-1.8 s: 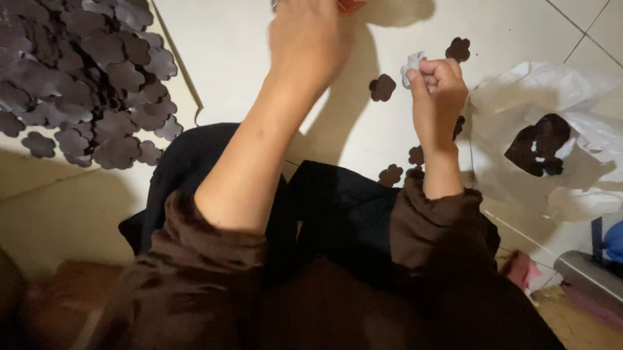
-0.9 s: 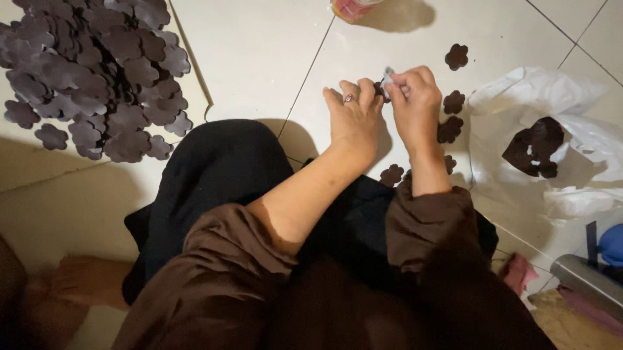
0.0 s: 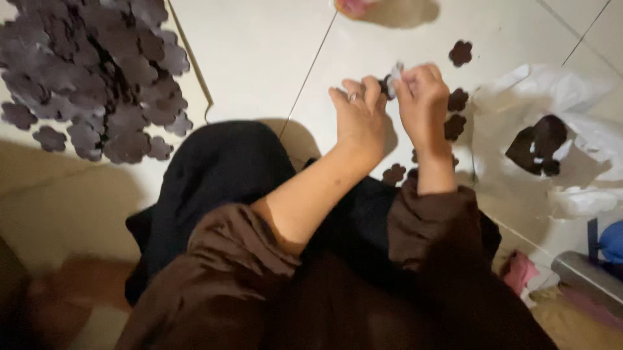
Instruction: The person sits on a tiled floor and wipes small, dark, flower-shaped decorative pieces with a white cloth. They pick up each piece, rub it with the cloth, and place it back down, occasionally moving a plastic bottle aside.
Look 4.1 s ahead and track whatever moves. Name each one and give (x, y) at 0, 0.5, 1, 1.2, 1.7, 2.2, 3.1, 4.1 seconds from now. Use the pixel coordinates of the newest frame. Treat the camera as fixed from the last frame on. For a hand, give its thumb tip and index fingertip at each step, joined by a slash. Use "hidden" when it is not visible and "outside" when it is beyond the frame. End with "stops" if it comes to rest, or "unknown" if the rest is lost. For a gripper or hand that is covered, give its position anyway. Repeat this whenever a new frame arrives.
small crumpled white cloth: (395, 78) (395, 73) (412, 64) (389, 77) (403, 64) (398, 86) (394, 82) (396, 89)
left hand: (374, 126)/(370, 91) (372, 128)/(371, 93) (371, 128)/(371, 93) (371, 129)/(369, 93) (376, 129)/(374, 105) (375, 128)/(376, 100) (385, 124)/(382, 97) (385, 121)/(382, 95)
right hand: (394, 78)/(403, 76) (392, 74)/(402, 72) (406, 62)/(414, 60) (387, 76)/(395, 73) (407, 70)/(407, 61) (394, 88)/(399, 81) (397, 85)/(396, 79) (396, 84)/(398, 85)

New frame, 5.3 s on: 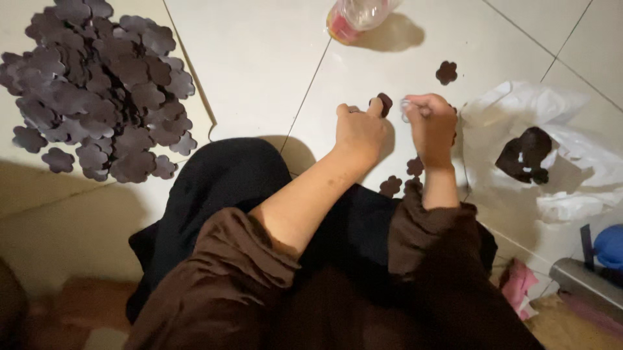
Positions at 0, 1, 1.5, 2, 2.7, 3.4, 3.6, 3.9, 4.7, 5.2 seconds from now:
small crumpled white cloth: (406, 109) (379, 103) (378, 104) (376, 116) (389, 106) (401, 94) (401, 94) (402, 95) (383, 109) (375, 90)
dark flower-shaped piece: (383, 104) (372, 107) (372, 105) (376, 106) (376, 106) (374, 114) stops
left hand: (380, 131)/(375, 127) (354, 145)/(368, 119) (356, 146)/(372, 113) (363, 141)/(364, 136) (364, 132)/(363, 132) (365, 109)/(369, 100) (369, 112)/(365, 103) (364, 110)/(361, 98) (366, 134)/(371, 111) (363, 159)/(369, 137)
right hand: (407, 103)/(406, 98) (376, 99)/(381, 96) (373, 98)/(380, 100) (376, 101)/(383, 106) (388, 96)/(393, 102) (394, 89)/(402, 88) (395, 91)/(403, 88) (396, 90)/(403, 87) (381, 104)/(387, 102) (370, 85)/(372, 79)

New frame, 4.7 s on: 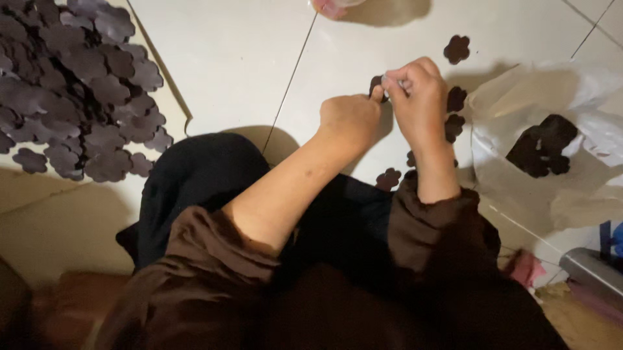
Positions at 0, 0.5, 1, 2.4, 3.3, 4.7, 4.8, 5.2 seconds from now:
small crumpled white cloth: (387, 86) (377, 65) (411, 67) (404, 72) hidden (421, 104) (422, 101) (424, 97)
dark flower-shaped piece: (378, 87) (381, 89) (397, 82) (401, 80) (402, 77) (394, 79) stops
left hand: (369, 113)/(375, 87) (366, 139)/(373, 116) (384, 120)/(390, 78) (386, 116)/(397, 73) (386, 119)/(396, 72) (385, 68)/(388, 57) (382, 69)/(384, 56) (386, 76)/(387, 62)
right hand: (385, 80)/(391, 78) (371, 60)/(374, 53) (405, 56)/(409, 53) (400, 60)/(402, 61) (414, 77)/(417, 79) (426, 89)/(427, 88) (428, 86)/(429, 85) (434, 82)/(433, 81)

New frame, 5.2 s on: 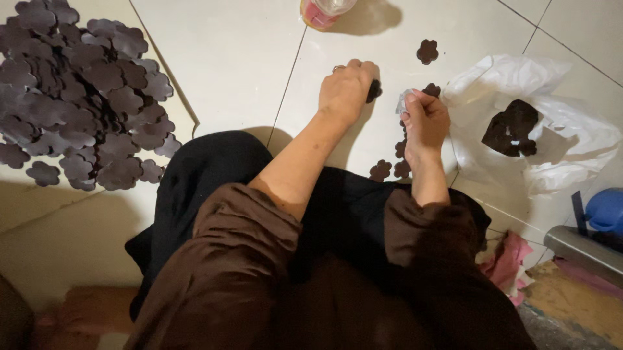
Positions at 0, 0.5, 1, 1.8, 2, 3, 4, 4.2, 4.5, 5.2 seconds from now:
small crumpled white cloth: (403, 102) (399, 101) (379, 114) (378, 99) (370, 99) (461, 58) (447, 61) (445, 62) (446, 62) (460, 52)
dark flower-shaped piece: (374, 90) (371, 97) (370, 98) (366, 100) (366, 98) (371, 92) (402, 71) (396, 62) (394, 59) (381, 79)
left hand: (368, 86)/(367, 74) (365, 91)/(363, 79) (370, 99)/(358, 86) (359, 88)/(356, 79) (357, 89)/(355, 80) (362, 91)/(365, 86) (384, 77)/(389, 66) (384, 75)/(381, 50) (388, 72)/(386, 56) (369, 79)/(363, 74)
right hand: (410, 88)/(410, 87) (403, 89)/(407, 87) (370, 106)/(375, 106) (369, 90)/(371, 86) (372, 97)/(369, 95) (478, 54)/(471, 37) (465, 55)/(455, 43) (464, 57)/(454, 44) (466, 54)/(456, 40) (473, 38)/(468, 44)

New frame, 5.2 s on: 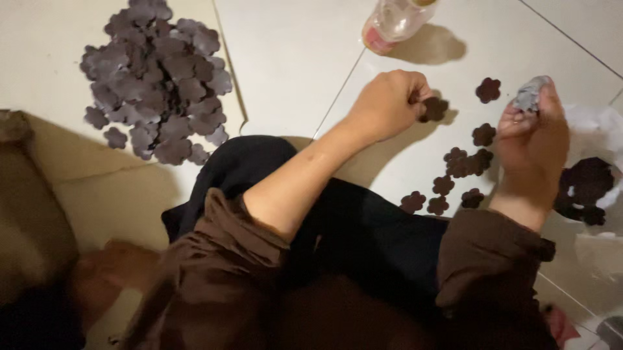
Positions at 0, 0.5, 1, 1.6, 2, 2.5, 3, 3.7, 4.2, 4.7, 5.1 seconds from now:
small crumpled white cloth: (531, 95) (534, 85) (540, 84) (521, 83) (458, 93) (418, 111) (422, 116) (419, 124) (421, 116) (431, 106) (451, 110)
dark flower-shaped piece: (435, 109) (187, 68) hidden hidden hidden hidden hidden hidden hidden hidden hidden
dark flower-shaped piece: (488, 90) (488, 90) (488, 90) (435, 98) (406, 102) (410, 105) (414, 109) (412, 109) (411, 111) (411, 111) (412, 117)
left hand: (422, 106)/(417, 101) (183, 75)/(174, 61) (376, 114)/(377, 104) (449, 87)/(456, 73) (374, 146)/(391, 113) (390, 144)/(403, 110) (394, 149)/(403, 115) (395, 150)/(398, 122) (393, 150)/(407, 116) (388, 154)/(404, 117) (385, 157)/(408, 119)
right hand: (549, 83)/(541, 89) (554, 80)/(548, 74) (564, 78)/(558, 70) (545, 73)/(539, 61) (460, 80)/(465, 73) (414, 109)/(419, 111) (416, 112)/(422, 114) (413, 117)/(421, 117) (421, 109)/(425, 109) (424, 99)/(428, 99) (440, 105)/(444, 103)

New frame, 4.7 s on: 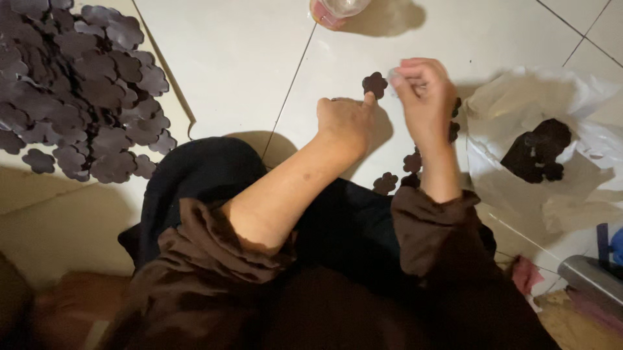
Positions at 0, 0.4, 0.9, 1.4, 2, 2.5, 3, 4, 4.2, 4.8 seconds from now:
small crumpled white cloth: (394, 78) (415, 79) (380, 86) (375, 88) (383, 81) (377, 94) (383, 83) (390, 81) (389, 84) (378, 107)
left hand: (357, 132)/(369, 90) (354, 135)/(373, 92) (360, 134)/(376, 88) (361, 142)/(377, 92) (362, 143)/(378, 93) (362, 153)/(375, 98) (362, 158)/(374, 97) (361, 159)/(368, 117) (364, 157)/(370, 114) (365, 167)/(368, 133)
right hand: (387, 70)/(390, 70) (404, 75)/(407, 72) (375, 71)/(378, 66) (369, 75)/(377, 76) (378, 68)/(383, 69) (368, 82)/(374, 76) (382, 73)/(382, 63) (385, 64)/(392, 65) (387, 72)/(393, 68) (373, 99)/(378, 96)

